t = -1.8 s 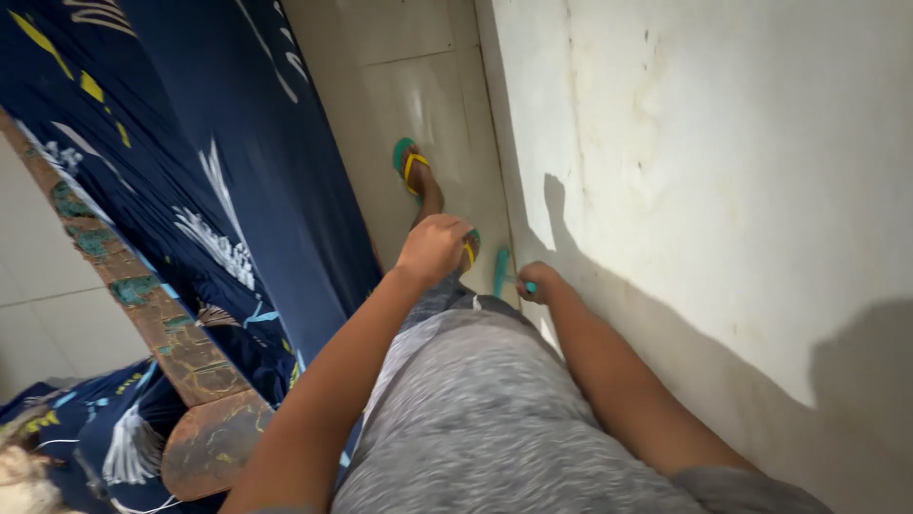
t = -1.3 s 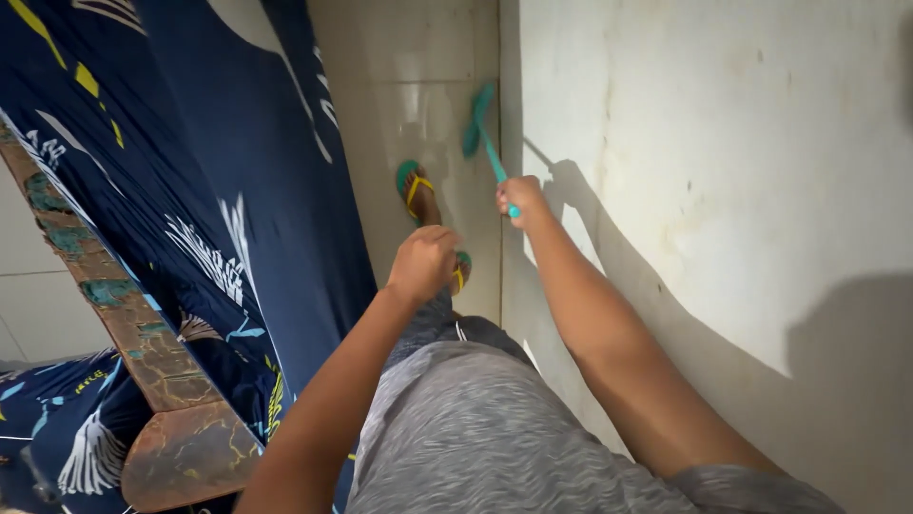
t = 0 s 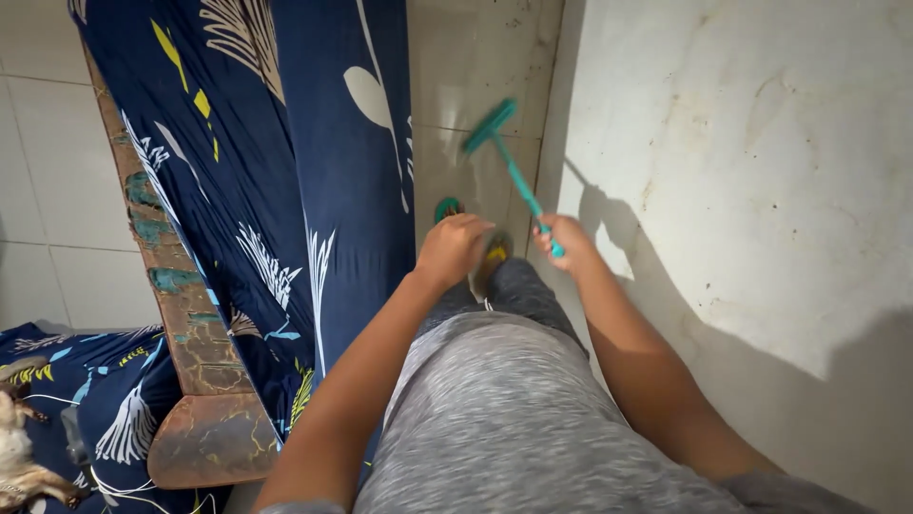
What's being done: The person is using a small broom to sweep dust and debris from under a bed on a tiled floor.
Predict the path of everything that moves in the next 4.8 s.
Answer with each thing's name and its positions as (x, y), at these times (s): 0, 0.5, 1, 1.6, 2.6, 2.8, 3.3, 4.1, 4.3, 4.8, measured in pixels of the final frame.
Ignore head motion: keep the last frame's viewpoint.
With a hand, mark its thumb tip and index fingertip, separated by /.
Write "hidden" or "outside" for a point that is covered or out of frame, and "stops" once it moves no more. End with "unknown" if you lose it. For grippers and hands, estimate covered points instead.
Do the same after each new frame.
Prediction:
small teal broom: (511, 167) (461, 208) (524, 74) (458, 176) (488, 58) (463, 136) (484, 90) (497, 127) (510, 110) (535, 202)
left hand: (478, 238)/(489, 228) (485, 238)/(496, 230) (498, 187)/(508, 177) (491, 175)/(500, 163) (499, 171)/(508, 157) (495, 182)/(506, 169) (492, 201)/(501, 186) (485, 223)/(494, 214) (483, 232)/(495, 221) (499, 243)/(511, 237)
right hand: (541, 217)/(539, 229) (498, 212)/(498, 221) (551, 119)/(551, 118) (500, 174)/(501, 177) (556, 99)/(549, 95) (529, 146)/(523, 143) (546, 109)/(546, 113) (553, 157)/(562, 157) (557, 142)/(562, 143) (571, 261)/(575, 263)

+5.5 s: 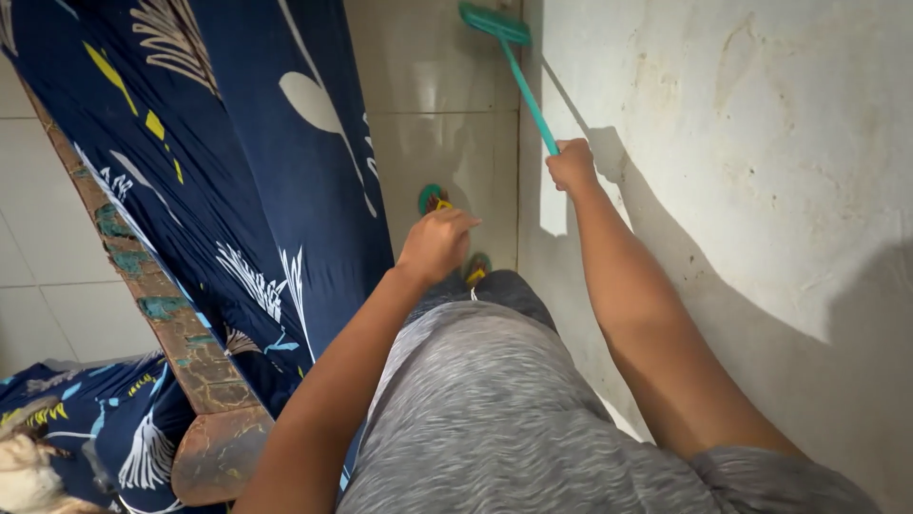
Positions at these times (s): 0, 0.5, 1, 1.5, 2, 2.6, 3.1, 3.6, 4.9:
small teal broom: (521, 81) (509, 193) (513, 101) (518, 140) (505, 31) outside (509, 52) outside (529, 66)
left hand: (462, 233)/(475, 223) (464, 239)/(475, 232) (475, 202)/(484, 194) (494, 121)/(507, 109) (446, 2)/outside outside outside outside (483, 41)/(496, 41)
right hand: (551, 160)/(549, 163) (543, 224)/(543, 229) (539, 151)/(544, 155) (553, 155)/(554, 155) (540, 21)/(541, 16) outside (552, 59)/(552, 59) outside (569, 177)/(585, 165)

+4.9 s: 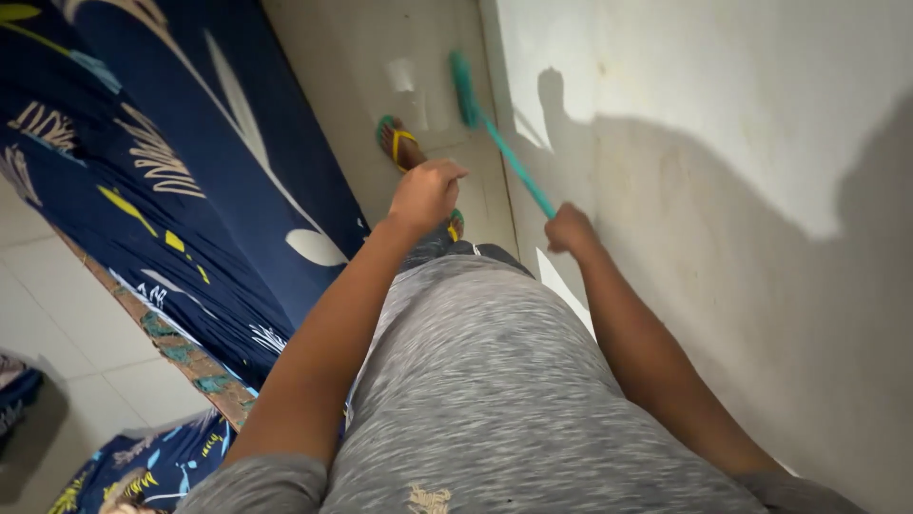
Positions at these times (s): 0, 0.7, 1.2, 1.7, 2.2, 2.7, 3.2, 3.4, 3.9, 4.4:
small teal broom: (498, 140) (515, 222) (473, 75) (451, 30) (368, 74) (410, 55) (398, 131) (405, 179) (376, 40) (385, 123)
left hand: (452, 181)/(463, 175) (469, 253)/(479, 246) (417, 177)/(426, 167) (374, 117)/(384, 106) (331, 132)/(338, 119) (318, 145)/(322, 129) (317, 130)/(314, 113) (317, 135)/(317, 128) stops
right hand: (551, 236)/(564, 221) (539, 258)/(542, 259) (482, 110)/(481, 110) (506, 114)/(505, 116) (455, 113)/(456, 112) (482, 74)/(485, 80) (467, 122)/(468, 125) (456, 165)/(459, 169) (459, 89)/(458, 80) (442, 121)/(441, 122)

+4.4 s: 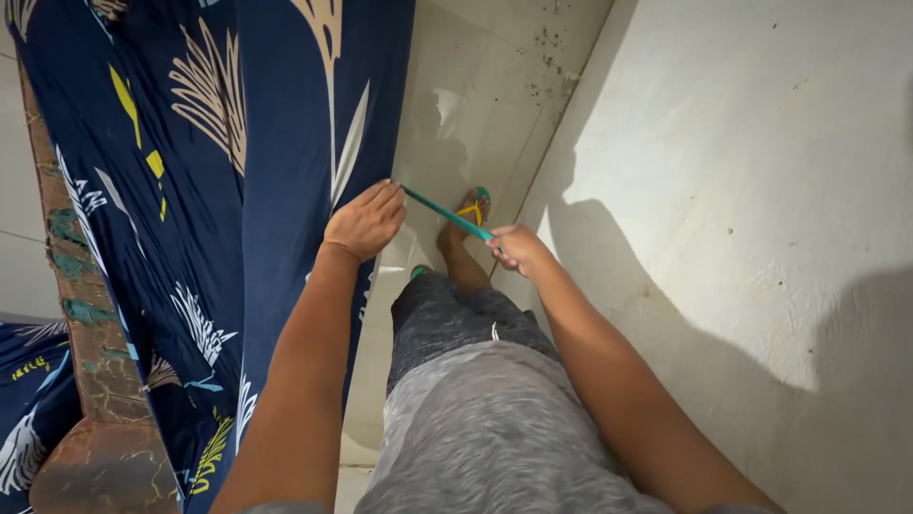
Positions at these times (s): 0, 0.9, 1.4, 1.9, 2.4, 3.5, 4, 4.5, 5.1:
small teal broom: (439, 210) (452, 168) (454, 92) (518, 8) (480, 93) (558, 109) (552, 201) (592, 73) (577, 78)
left hand: (395, 214)/(397, 205) (398, 211)/(400, 201) (442, 150)/(447, 136) (446, 112)/(449, 102) (448, 158)/(454, 145) (487, 251)/(502, 234) (522, 231)/(536, 219) (524, 129)/(536, 116) (516, 60)/(529, 54)
right hand: (490, 243)/(487, 238) (521, 201)/(518, 194) (527, 115)/(523, 114) (593, 79)/(586, 81) (548, 149)/(548, 146) (588, 187)/(598, 185) (589, 241)/(589, 247) (639, 105)/(652, 100) (619, 176)/(630, 194)

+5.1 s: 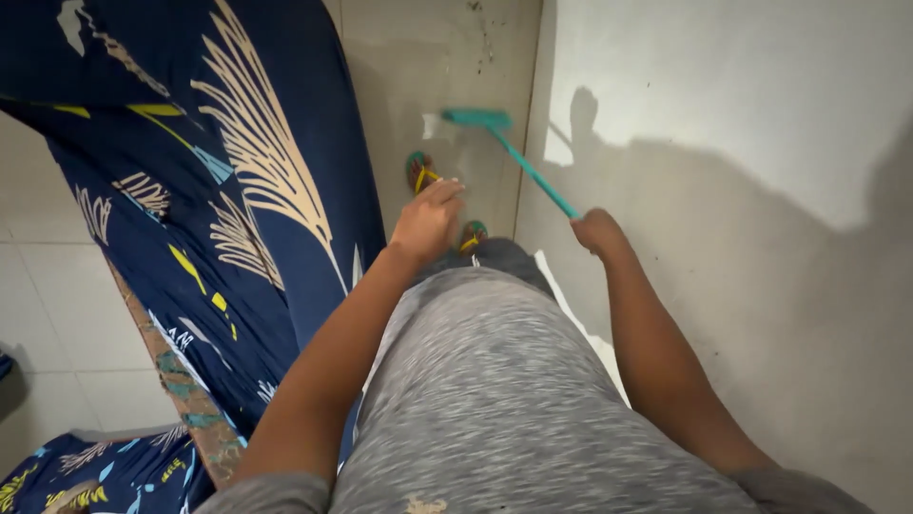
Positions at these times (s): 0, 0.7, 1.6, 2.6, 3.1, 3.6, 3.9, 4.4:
small teal broom: (515, 156) (502, 118) (514, 285) (474, 177) (450, 108) (419, 154) (412, 204) (462, 141)
left hand: (453, 214)/(461, 206) (432, 225)/(440, 214) (481, 290)/(493, 283) (451, 219)/(459, 209) (438, 218)/(443, 208) (438, 226)/(446, 215) (437, 238)/(446, 225) (456, 281)/(464, 270)
right hand: (569, 222)/(584, 232) (531, 173)/(537, 174) (539, 310)/(541, 317) (525, 210)/(516, 220) (483, 129)/(485, 132) (488, 206)/(475, 212) (458, 215)/(458, 221) (498, 185)/(495, 186)

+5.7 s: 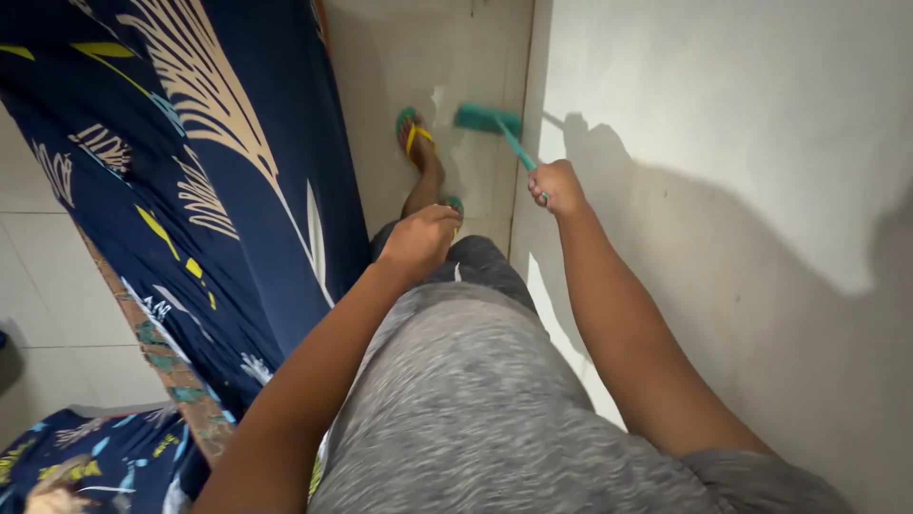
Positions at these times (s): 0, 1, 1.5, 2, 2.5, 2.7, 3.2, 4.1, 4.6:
small teal broom: (508, 137) (432, 232) (478, 115) (467, 63) (321, 12) outside outside outside outside
left hand: (449, 233)/(456, 226) (424, 306)/(430, 294) (424, 294)/(431, 282) (413, 208)/(418, 198) (303, 141)/(303, 127) (289, 147)/(298, 125) (190, 69)/(197, 68) (203, 87)/(174, 76) (302, 133)/(280, 119)
right hand: (532, 175)/(535, 182) (485, 239)/(479, 250) (518, 143)/(520, 149) (508, 126)/(512, 133) (373, 15)/(382, 26) outside outside outside outside

